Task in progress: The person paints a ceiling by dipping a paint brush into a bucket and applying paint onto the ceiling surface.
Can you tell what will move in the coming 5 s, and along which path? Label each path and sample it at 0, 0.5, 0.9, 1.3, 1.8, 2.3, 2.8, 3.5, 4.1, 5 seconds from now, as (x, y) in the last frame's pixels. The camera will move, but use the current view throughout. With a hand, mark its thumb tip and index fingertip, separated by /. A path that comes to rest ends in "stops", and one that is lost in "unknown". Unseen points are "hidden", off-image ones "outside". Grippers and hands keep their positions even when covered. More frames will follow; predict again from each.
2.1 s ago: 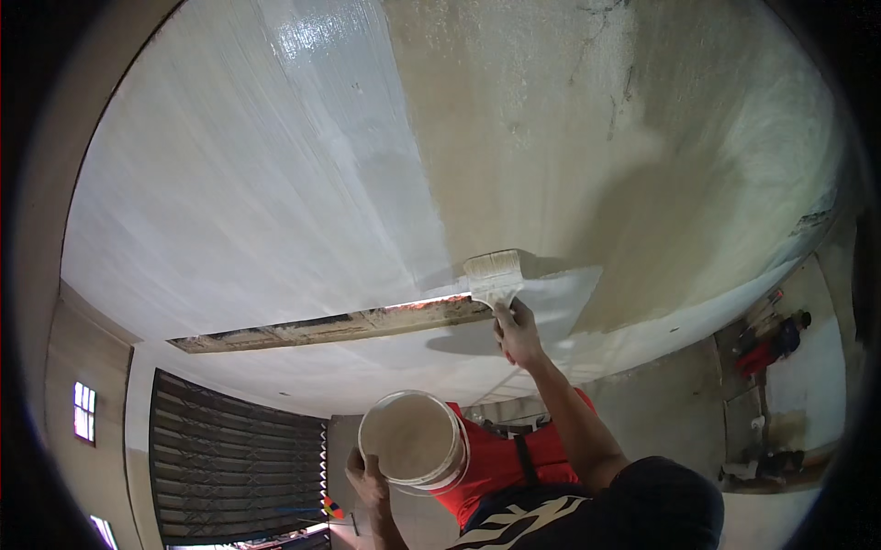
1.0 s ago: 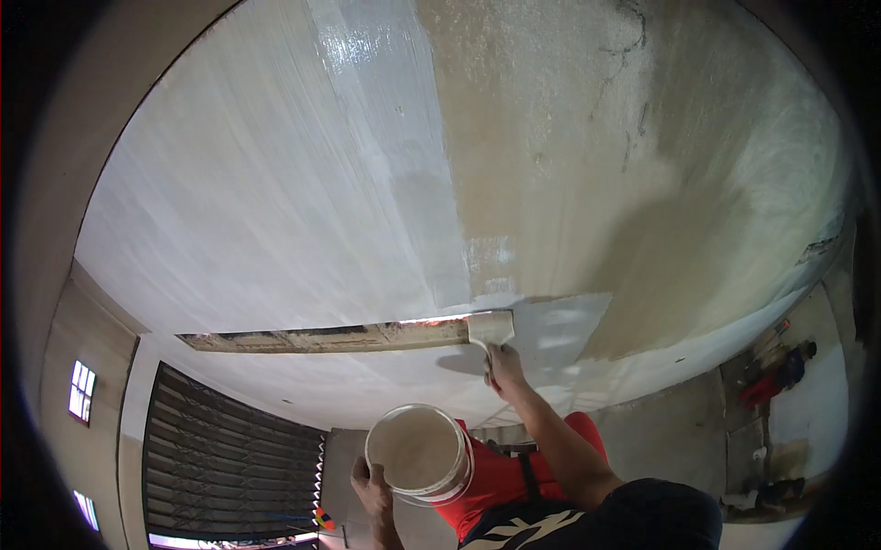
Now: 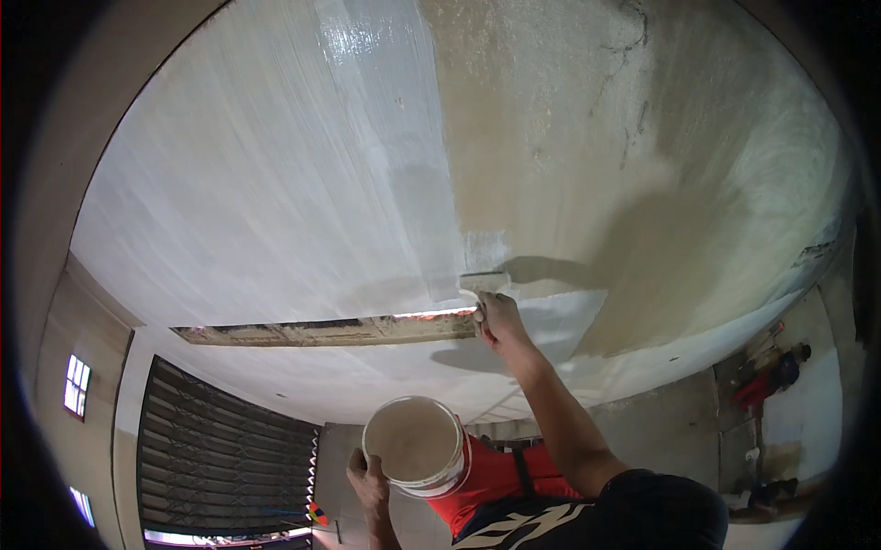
wide white paint brush: (485, 286) (483, 310) (482, 285) (480, 311) (478, 276) (491, 324) (490, 236) (471, 234) (470, 338) (451, 330)
right hand: (482, 291)/(479, 305) (483, 323)/(482, 335) (477, 299)/(477, 313) (474, 325)/(474, 336) (477, 294)/(472, 307) (488, 330)/(487, 343) (489, 261)/(489, 278) (467, 250)/(468, 270) (466, 346)/(466, 359) (445, 332)/(444, 347)

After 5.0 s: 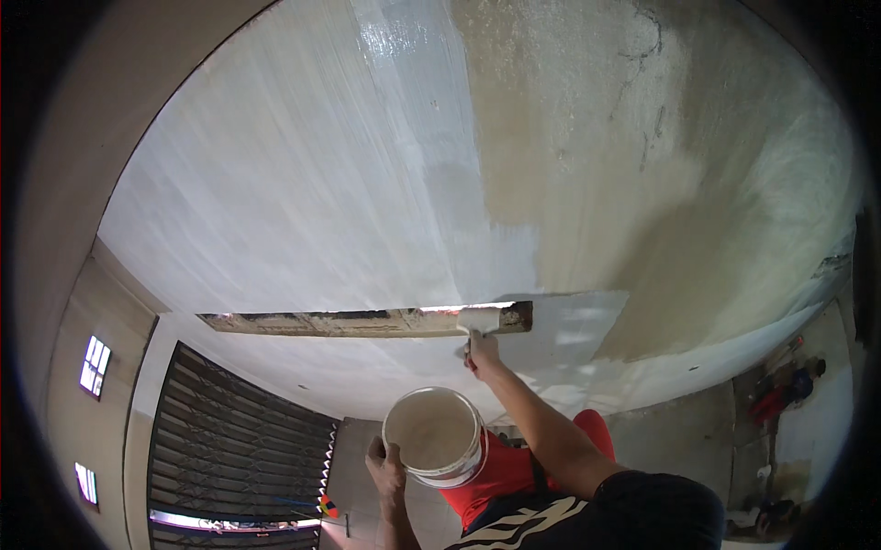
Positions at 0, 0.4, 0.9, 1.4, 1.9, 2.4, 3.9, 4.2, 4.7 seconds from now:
wide white paint brush: (478, 324) (459, 246) (503, 338) (560, 234) (547, 331) (476, 433) (498, 404) (560, 335) (561, 255)
white paint bucket: (434, 436) (431, 437) (434, 435) (434, 435) (446, 434) (456, 436) (450, 430) stops
left hand: (393, 444)/(393, 453) (390, 446)/(390, 457) (394, 442)/(394, 450) (393, 443)/(393, 451) (405, 440)/(402, 450) (421, 451)/(413, 455) (415, 437)/(408, 446) (408, 433)/(404, 444) (405, 434)/(402, 444)
right hand: (472, 326)/(470, 341) (454, 272)/(452, 280) (500, 347)/(500, 359) (564, 245)/(562, 266) (555, 342)/(554, 347) (511, 436)/(499, 429) (535, 408)/(533, 392) (568, 363)/(567, 363) (566, 271)/(571, 281)

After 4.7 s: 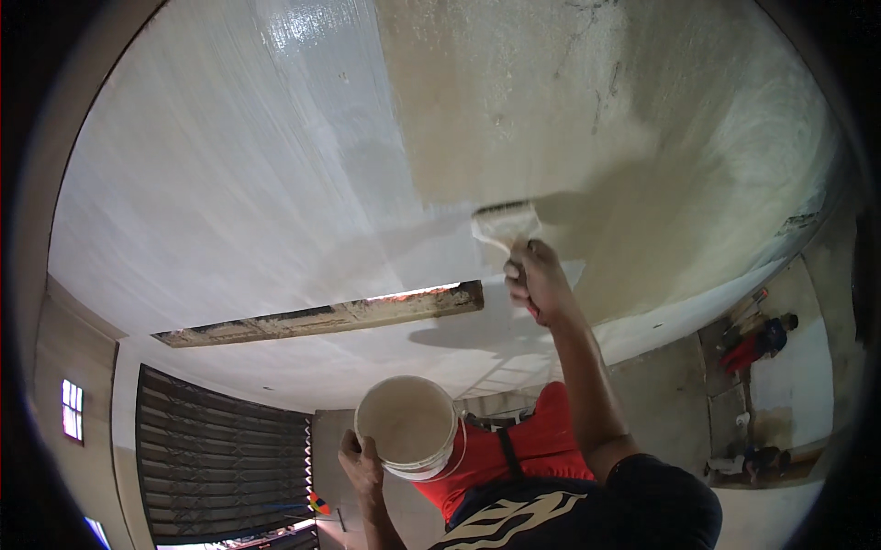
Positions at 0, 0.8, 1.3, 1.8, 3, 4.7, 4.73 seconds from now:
wide white paint brush: (508, 230) (505, 251) (505, 297) (510, 271) (526, 263) (511, 244) (508, 254)
right hand: (515, 248)/(522, 258) (509, 268)/(510, 275) (506, 309)/(509, 317) (512, 295)/(518, 303) (528, 280)/(534, 289) (511, 272)/(516, 280) (509, 280)/(513, 288)

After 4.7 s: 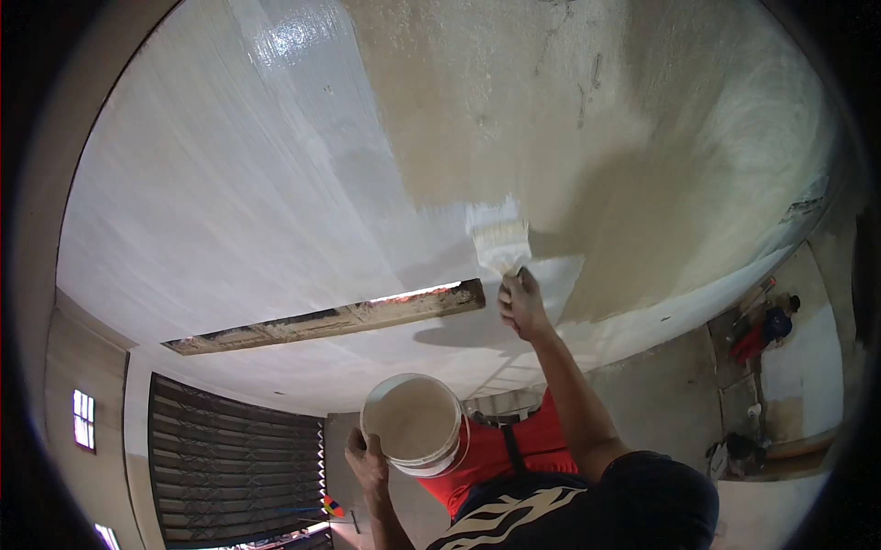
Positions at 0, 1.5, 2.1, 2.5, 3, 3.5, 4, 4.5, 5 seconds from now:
wide white paint brush: (504, 252) (499, 198) (525, 284) (553, 212) (547, 262) (539, 257) (542, 246) (540, 291) (567, 226)
right hand: (506, 277)/(511, 285) (498, 237)/(506, 247) (528, 294)/(531, 303) (558, 240)/(562, 247) (547, 276)/(553, 284) (544, 278)/(546, 284) (546, 263)/(553, 272) (541, 302)/(545, 309) (575, 242)/(577, 255)

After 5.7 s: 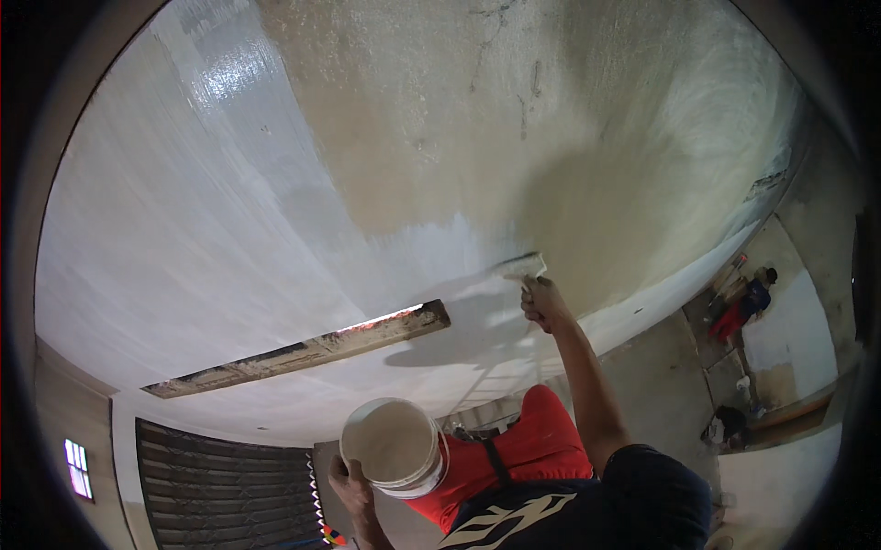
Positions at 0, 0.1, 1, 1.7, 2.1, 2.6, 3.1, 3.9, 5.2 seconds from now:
wide white paint brush: (524, 269) (531, 253) (517, 259) (509, 264) (512, 314) (556, 220) (536, 310) (544, 291) (555, 234)
right hand: (528, 276)/(529, 287) (534, 267)/(536, 281) (518, 280)/(521, 292) (508, 285)/(512, 298) (514, 319)/(518, 329) (565, 235)/(569, 250) (541, 307)/(542, 321) (548, 297)/(546, 310) (564, 247)/(561, 270)

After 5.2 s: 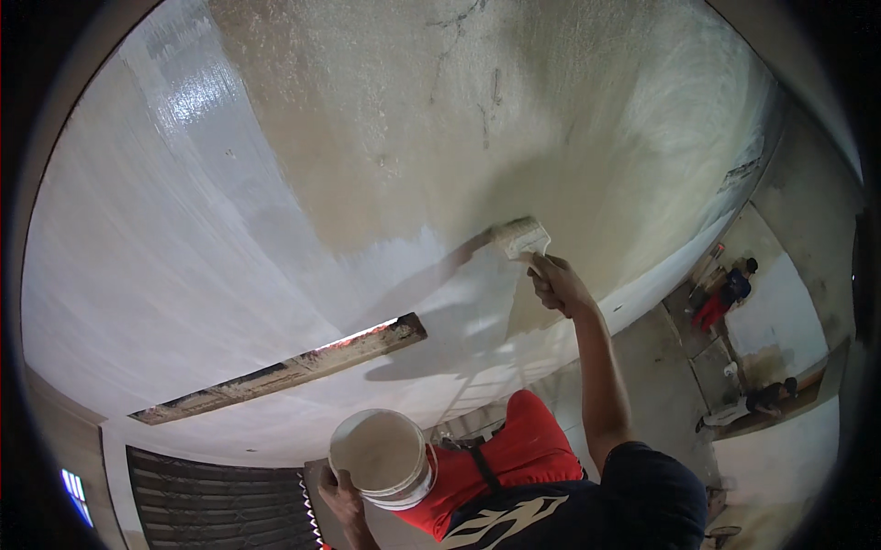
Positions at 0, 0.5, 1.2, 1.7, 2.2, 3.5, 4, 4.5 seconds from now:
wide white paint brush: (524, 242) (511, 299) (499, 310) (507, 261) (521, 262) (414, 464) (420, 456) (423, 453)
white paint bucket: (381, 458) (385, 458) (384, 459) (385, 456) (382, 459) (399, 458) stops
left hand: (345, 463)/(347, 479) (344, 464)/(347, 479) (344, 465)/(350, 473) (345, 465)/(347, 477) (342, 468)/(348, 476) (371, 475)/(363, 482) (378, 476)/(367, 480) (381, 473)/(370, 477)
right hand: (534, 255)/(534, 277) (514, 299)/(517, 317) (507, 307)/(508, 324) (520, 274)/(520, 294) (531, 266)/(535, 286) (434, 455)/(430, 455) stops

